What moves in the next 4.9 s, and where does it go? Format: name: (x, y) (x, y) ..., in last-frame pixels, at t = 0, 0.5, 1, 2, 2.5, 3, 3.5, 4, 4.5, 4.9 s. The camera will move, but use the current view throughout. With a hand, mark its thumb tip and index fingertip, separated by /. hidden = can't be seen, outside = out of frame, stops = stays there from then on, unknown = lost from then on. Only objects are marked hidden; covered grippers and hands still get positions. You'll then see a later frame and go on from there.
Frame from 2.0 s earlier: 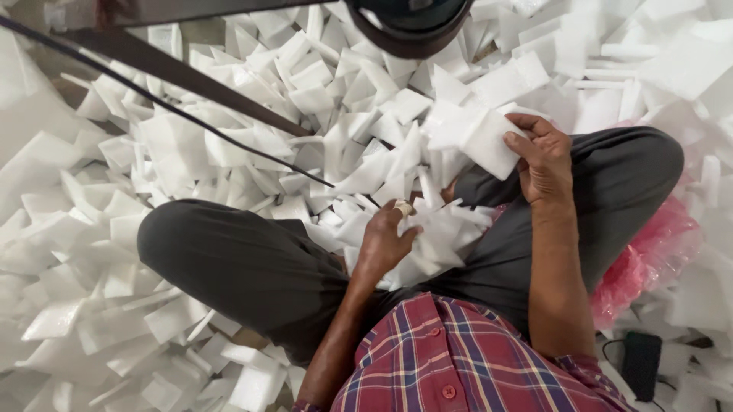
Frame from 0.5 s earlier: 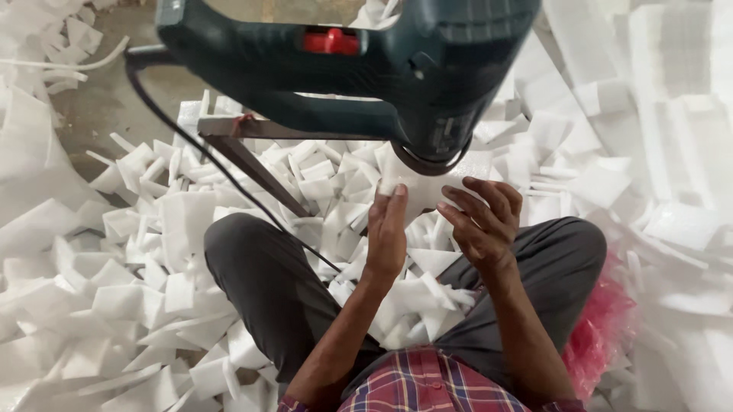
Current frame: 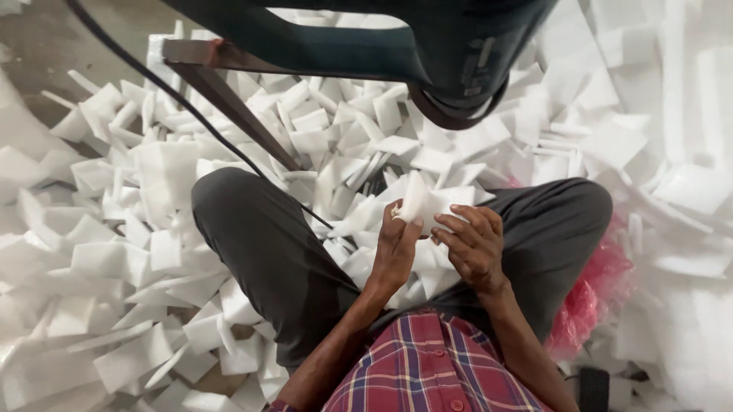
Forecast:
white folded foam corner piece: (438, 206) (470, 203) (471, 239) (468, 235) (468, 234) (465, 226) (468, 208) (487, 132) (461, 190) (474, 216)
small white foam triangle: (408, 204) (427, 220) (417, 223) (431, 231) (433, 228) (434, 227) (438, 208) (445, 148) (435, 193) (450, 213)
left hand: (416, 224)/(424, 216) (424, 237)/(422, 209) (416, 236)/(408, 211) (443, 252)/(434, 236) (441, 251)/(431, 222) (441, 246)/(429, 203) (402, 215)/(425, 181) (387, 136)/(447, 129) (420, 199)/(422, 171) (434, 222)/(434, 186)
right hand: (444, 234)/(434, 229) (480, 234)/(487, 222) (482, 248)/(491, 211) (471, 242)/(487, 206) (468, 239)/(491, 202) (461, 241)/(489, 199) (465, 212)/(484, 173) (484, 125)/(508, 89) (458, 194)/(472, 159) (467, 222)/(489, 183)

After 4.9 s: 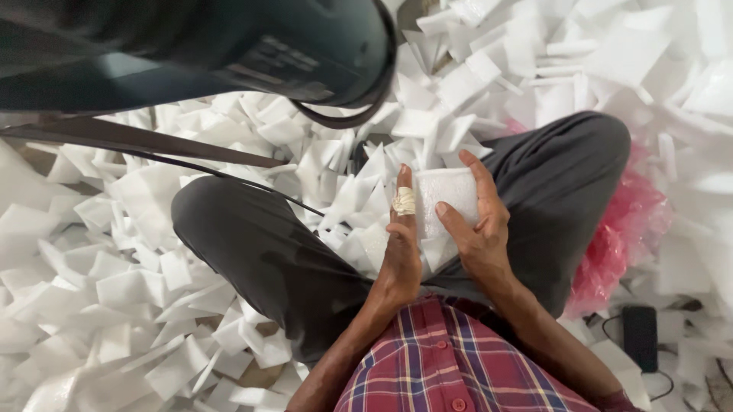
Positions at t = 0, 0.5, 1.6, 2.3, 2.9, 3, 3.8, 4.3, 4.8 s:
white folded foam corner piece: (447, 203) (467, 202) (489, 199) (486, 196) (459, 200) (457, 201) (463, 205) (476, 205) (476, 202)
black power cord: (189, 166) (189, 166) (144, 177) (218, 166) (200, 163) (194, 170) (244, 158) (235, 156) (224, 175)
left hand: (392, 229)/(401, 173) (365, 232)/(359, 170) outside (228, 199)/(235, 195) (289, 208)/(298, 201) (272, 204)/(282, 198) (259, 174)/(260, 166) (241, 168)/(253, 165) (151, 148)/(168, 140)
right hand: (442, 209)/(462, 157) (483, 209)/(491, 162) (514, 201)/(517, 178) (509, 198)/(514, 165) (477, 201)/(479, 163) (474, 202)/(479, 163) (480, 204)/(490, 165) (494, 204)/(505, 166) (496, 204)/(506, 164)

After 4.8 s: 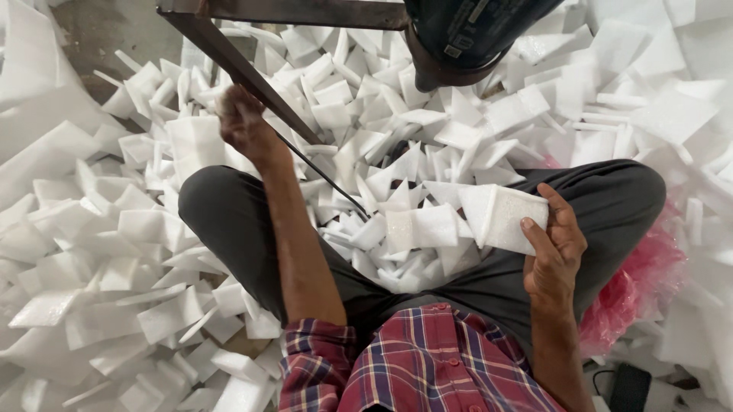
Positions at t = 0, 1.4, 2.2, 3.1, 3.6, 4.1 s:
white folded foam corner piece: (506, 217) (507, 220) (504, 222) (502, 227) (461, 199) (485, 216)
black power cord: (281, 137) (255, 124) (262, 120) (280, 120) stops
left hand: (232, 91)/(247, 90) (187, 71)/(181, 33) outside (181, 36)/outside (425, 215)/(423, 188) (450, 229)/(436, 179)
right hand: (525, 223)/(542, 189) (527, 222)/(544, 191) (528, 224)/(541, 196) (526, 227)/(540, 195) (469, 241)/(489, 210) (490, 219)/(512, 179)

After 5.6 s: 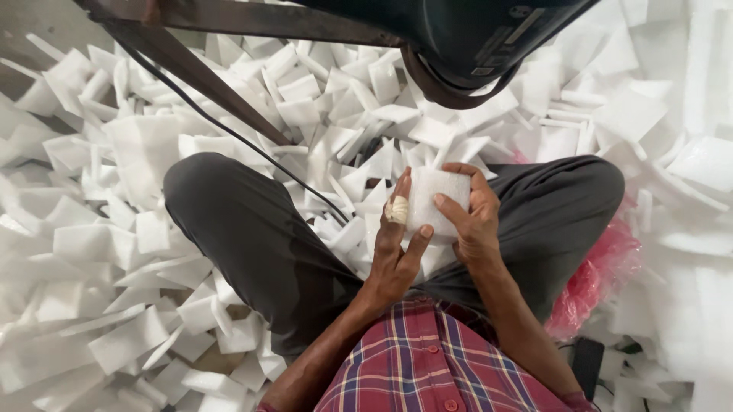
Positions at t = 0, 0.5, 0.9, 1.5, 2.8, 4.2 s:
white folded foam corner piece: (440, 201) (469, 229) (476, 229) (429, 210) (430, 149) (424, 143)
left hand: (428, 228)/(407, 179) (461, 261)/(438, 204) (445, 283)/(438, 205) (400, 203)/(403, 200) (395, 140)/(396, 156) (390, 162)/(394, 130)
right hand: (436, 197)/(445, 169) (469, 224)/(475, 193) (478, 224)/(486, 186) (451, 261)/(468, 214) (437, 132)/(449, 107) (429, 178)/(415, 162)

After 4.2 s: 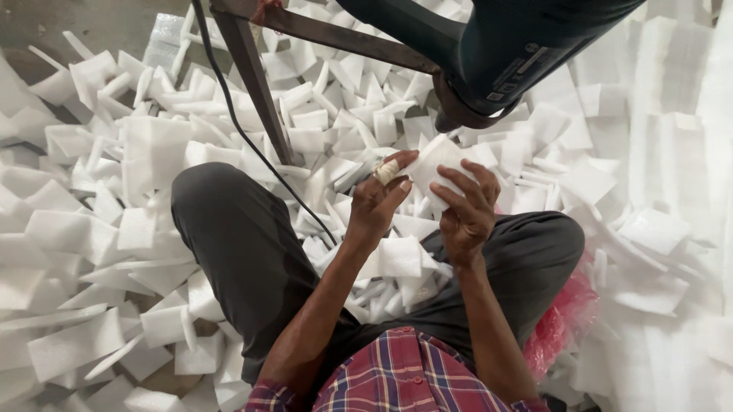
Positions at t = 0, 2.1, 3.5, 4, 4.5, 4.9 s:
white folded foam corner piece: (440, 172) hidden (448, 199) (447, 207) (452, 211) (451, 221)
left hand: (407, 185)/(413, 159) (165, 403)/(166, 393) (355, 153)/(323, 123) (368, 199)/(347, 182) (352, 199)/(337, 199) (362, 237)/(350, 219)
right hand: (441, 202)/(432, 185) (425, 207)/(422, 190) (469, 189)/(455, 182) (465, 194)/(451, 189) (469, 207)/(458, 198) (470, 209)/(456, 201)

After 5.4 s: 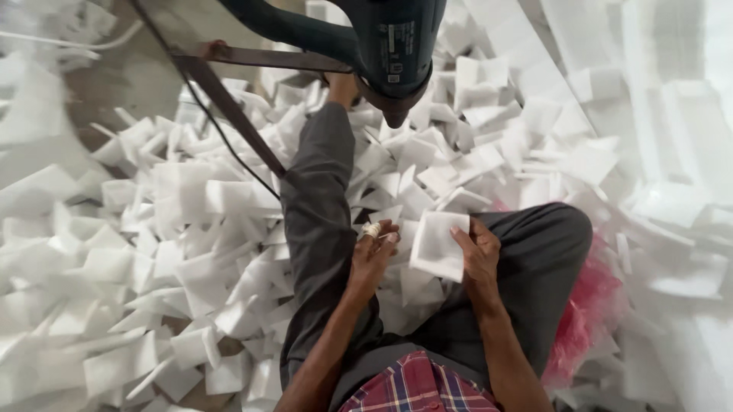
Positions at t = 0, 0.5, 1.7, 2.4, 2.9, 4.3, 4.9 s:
white folded foam corner piece: (440, 244) (436, 191) (488, 264) hidden hidden hidden hidden
white foam triangle: hidden hidden hidden hidden hidden (409, 230) (393, 226)
left hand: (392, 233)/(391, 219) (408, 215)/(410, 191) (404, 255)/(423, 251) (273, 278)/(244, 282) (285, 273)/(256, 263) (402, 239)/(386, 240) (387, 220)/(390, 218)
right hand: (454, 226)/(451, 217) (454, 176)/(463, 158) (500, 240)/(481, 223) (447, 197)/(445, 181) (402, 230)/(402, 215) (444, 205)/(444, 203) (436, 217)/(442, 185)

